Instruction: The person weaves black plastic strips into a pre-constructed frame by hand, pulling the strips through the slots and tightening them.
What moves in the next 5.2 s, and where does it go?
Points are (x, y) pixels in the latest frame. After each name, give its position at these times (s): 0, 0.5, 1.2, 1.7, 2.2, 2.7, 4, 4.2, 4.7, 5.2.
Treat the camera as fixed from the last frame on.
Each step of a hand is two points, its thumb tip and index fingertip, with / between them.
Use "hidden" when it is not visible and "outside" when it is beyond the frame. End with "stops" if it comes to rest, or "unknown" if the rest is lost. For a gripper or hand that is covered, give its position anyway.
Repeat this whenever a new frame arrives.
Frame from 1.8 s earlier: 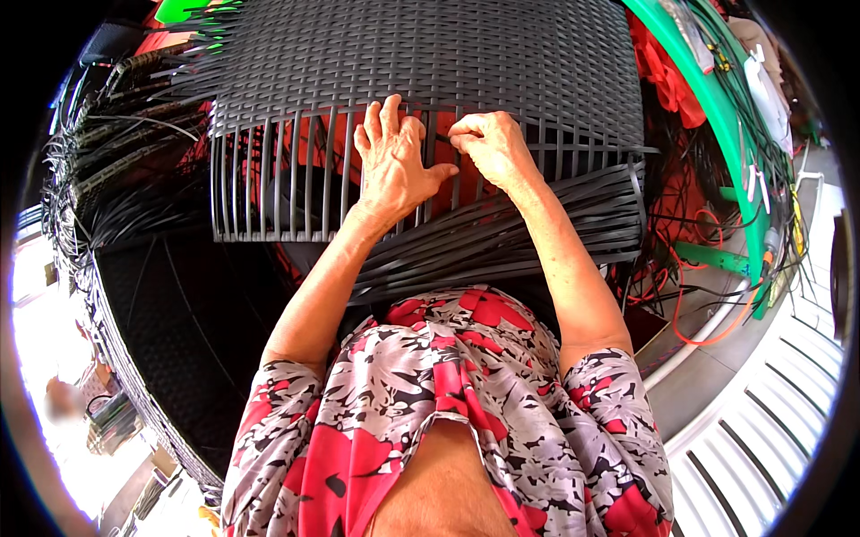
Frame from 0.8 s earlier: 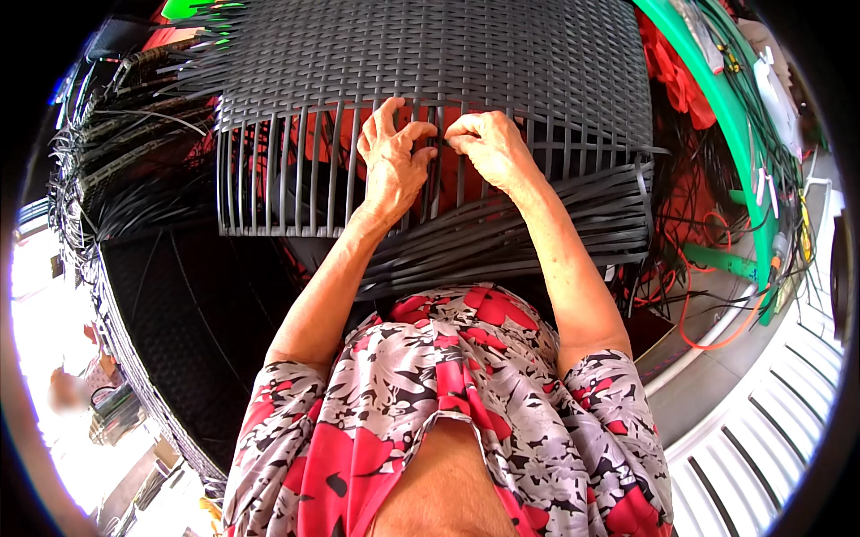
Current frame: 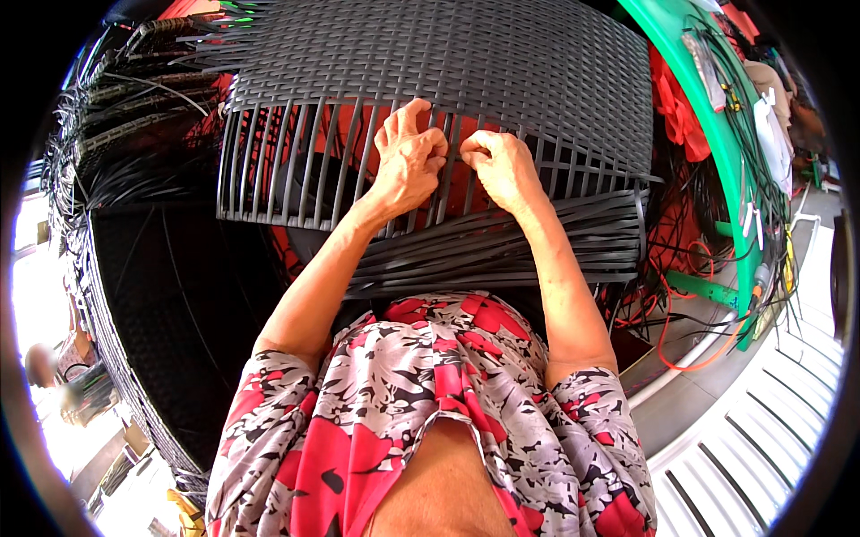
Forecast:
black plastic weaving strip: (564, 166) (548, 163) (516, 152) (504, 149) (492, 145) (469, 143) (423, 137) (444, 131) (407, 112) (413, 110)
left hand: (434, 163)/(441, 154) (384, 141)/(388, 114) (383, 148)/(383, 133) (367, 138)/(377, 115) (365, 136)/(367, 123) (325, 128)/(333, 104) (312, 127)/(315, 110) (334, 123)/(333, 116) (331, 121)/(330, 125) (329, 122)/(330, 127)
right hand: (469, 155)/(466, 154) (445, 131)/(448, 127) (395, 138)/(390, 132) (406, 124)/(407, 125) (394, 121)/(392, 116) (363, 119)/(366, 122) (327, 115)/(328, 114) (337, 110)/(343, 107) (477, 89)/(476, 69) (615, 166)/(645, 154)

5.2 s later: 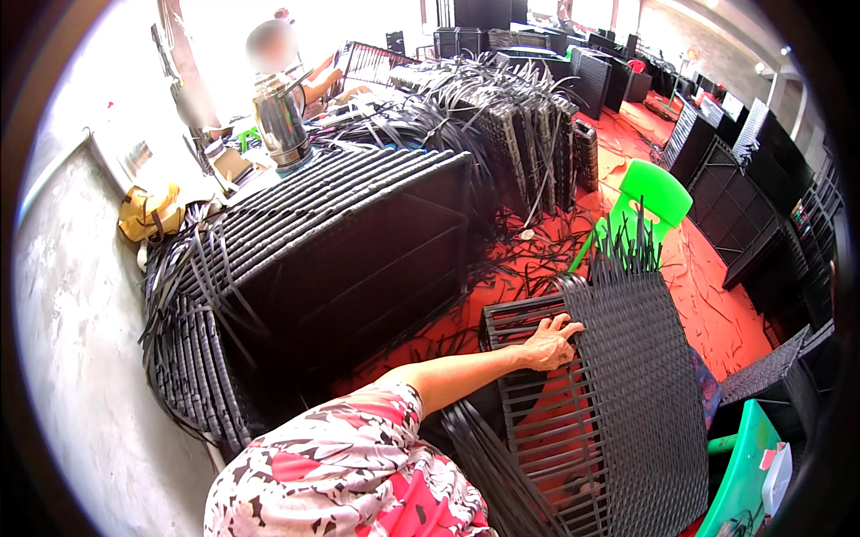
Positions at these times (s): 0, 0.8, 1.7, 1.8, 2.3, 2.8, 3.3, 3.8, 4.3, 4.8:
black plastic weaving strip: (589, 416) (591, 421) (598, 475) (597, 476) (591, 455) (593, 455) (575, 408) (580, 389) (564, 401) (569, 386)
left hand: (562, 360)/(559, 362) (558, 358)/(563, 355) (533, 258)/(531, 260) (533, 252)/(531, 253) (515, 202)/(517, 200) (514, 202)/(515, 201) (539, 155)/(545, 154) (611, 292)/(613, 286) (547, 323)/(562, 323) (559, 311)/(565, 308)
right hand: outside outside outside outside outside outside (673, 525)/(679, 515) (612, 333)/(596, 335) (582, 349)/(576, 363) (577, 329)/(581, 336)

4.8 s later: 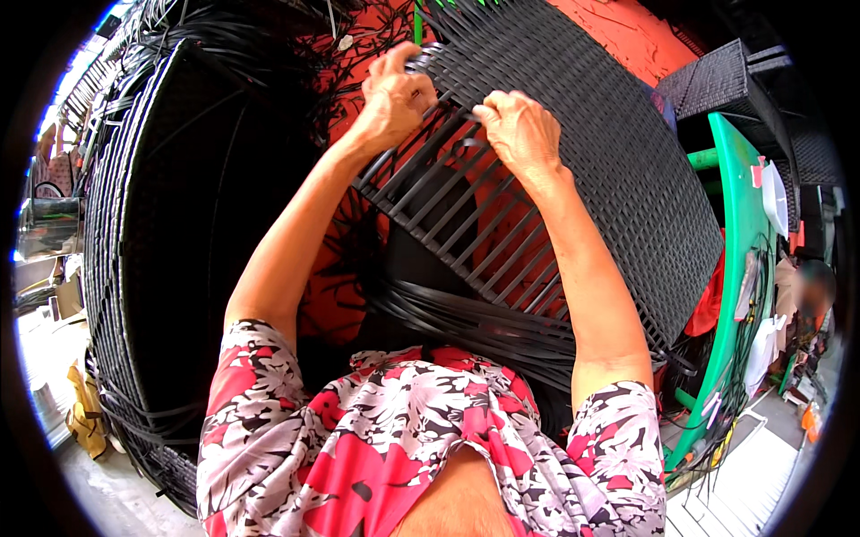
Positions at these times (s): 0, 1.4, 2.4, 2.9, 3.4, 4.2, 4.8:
black plastic weaving strip: (504, 181) (488, 155) (479, 150) (518, 188) (515, 178) (551, 223) (536, 209)
left hand: (429, 101)/(434, 93) (415, 106)/(427, 94) (377, 76)/(379, 95) (379, 38)/(374, 42) (324, 49)/(331, 52) (346, 40)/(343, 53) (343, 47)/(348, 55)
right hand: (469, 110)/(480, 113) (442, 101)/(453, 107) (521, 180)/(521, 171) (546, 229)/(558, 221) (548, 205)/(561, 204) (637, 330)/(641, 332) (627, 323)/(644, 309)

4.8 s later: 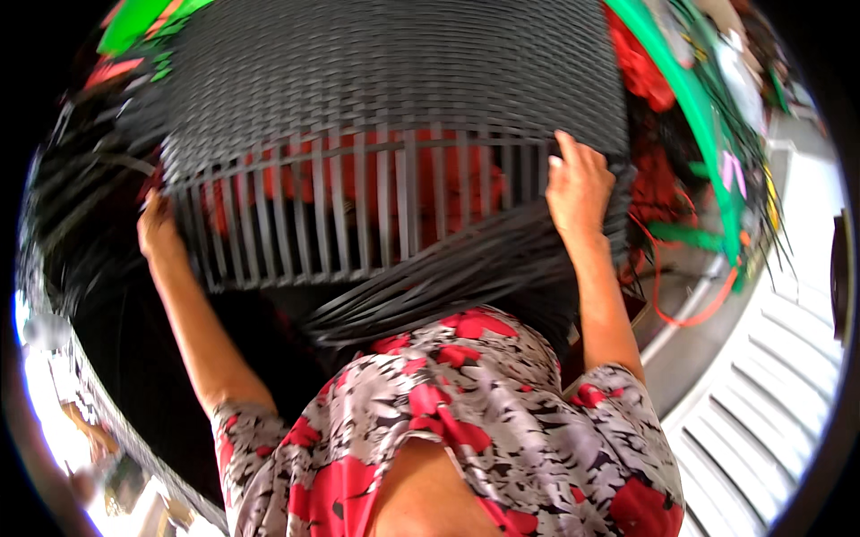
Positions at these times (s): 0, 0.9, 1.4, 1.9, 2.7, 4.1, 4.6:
black plastic weaving strip: (363, 148) (334, 144) (299, 140) (327, 138) hidden hidden hidden
black plastic weaving strip: hidden hidden hidden hidden (538, 235) (592, 276) (614, 270)
left hand: (148, 191)/(158, 190) (162, 175)/(165, 178) (164, 175)/(168, 181) (162, 179)/(174, 180) (592, 175)/(576, 158) (410, 294)/(405, 291) (468, 258)/(466, 258)
right hand: (555, 161)/(559, 133) (376, 149)/(374, 142) (322, 148)/(324, 147) (233, 170)/(234, 162) (644, 189)/(643, 182) (618, 254)/(619, 243) (625, 281)/(627, 269)

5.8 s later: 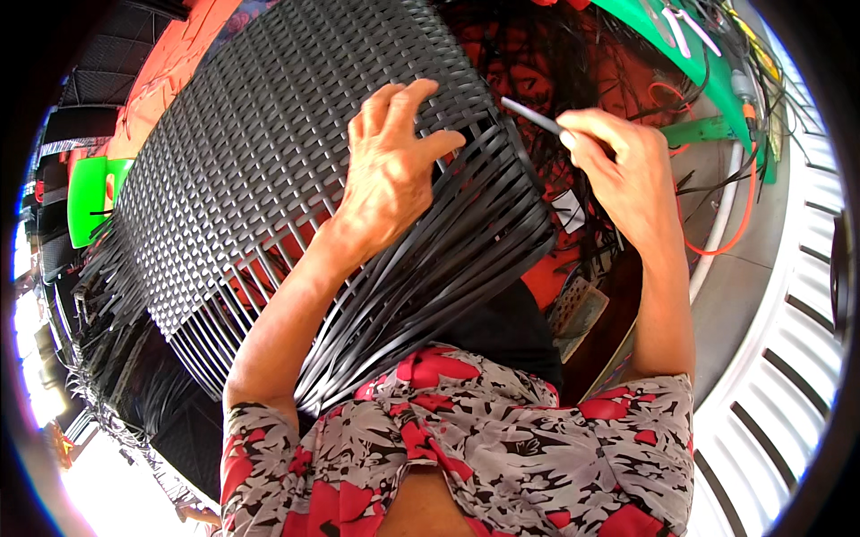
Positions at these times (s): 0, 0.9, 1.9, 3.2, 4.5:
black plastic weaving strip: (551, 125) (542, 87) (504, 123) (476, 133) (425, 175)
left hand: (428, 152)/(450, 141) (463, 164)/(469, 155) (454, 154)/(463, 135) (430, 173)/(435, 159) (358, 232)/(354, 229)
right hand: (570, 139)/(562, 132) (550, 96)/(545, 87) (525, 124)/(536, 122) (466, 154)/(467, 154) (388, 217)/(385, 211)

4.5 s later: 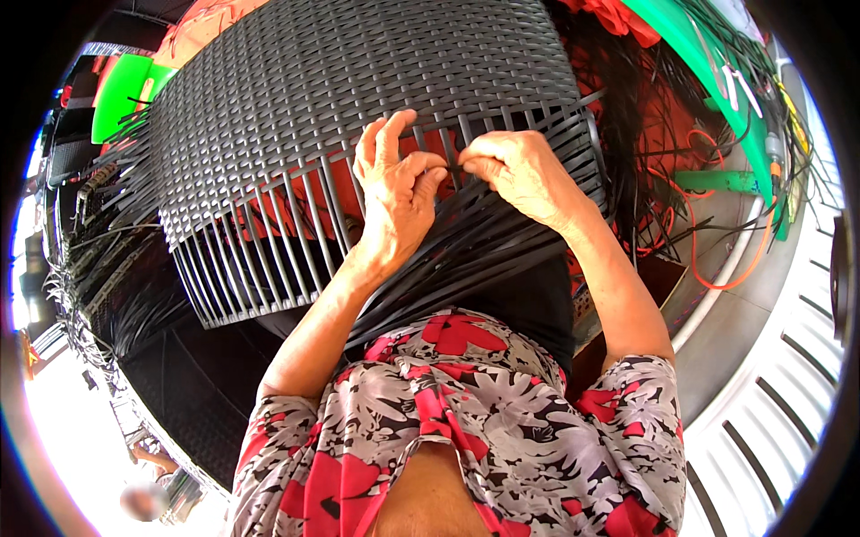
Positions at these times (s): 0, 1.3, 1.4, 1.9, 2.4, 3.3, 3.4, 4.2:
black plastic weaving strip: (517, 134) (476, 145) (479, 144) (444, 153) (414, 161) (373, 174) (374, 174) (352, 186)
left hand: (434, 170)/(433, 165) (355, 197)/(355, 182) (349, 203)/(347, 183) (328, 211)/(323, 199) (300, 221)/(299, 214) (252, 233)/(254, 215) (256, 232)/(258, 215) (244, 237)/(242, 224)
right hand: (475, 160)/(471, 155) (388, 186)/(394, 179) (386, 179)/(393, 174) (343, 198)/(343, 192) (308, 209)/(299, 196) (276, 212)/(277, 209) (278, 212)/(279, 208) (244, 222)/(249, 216)

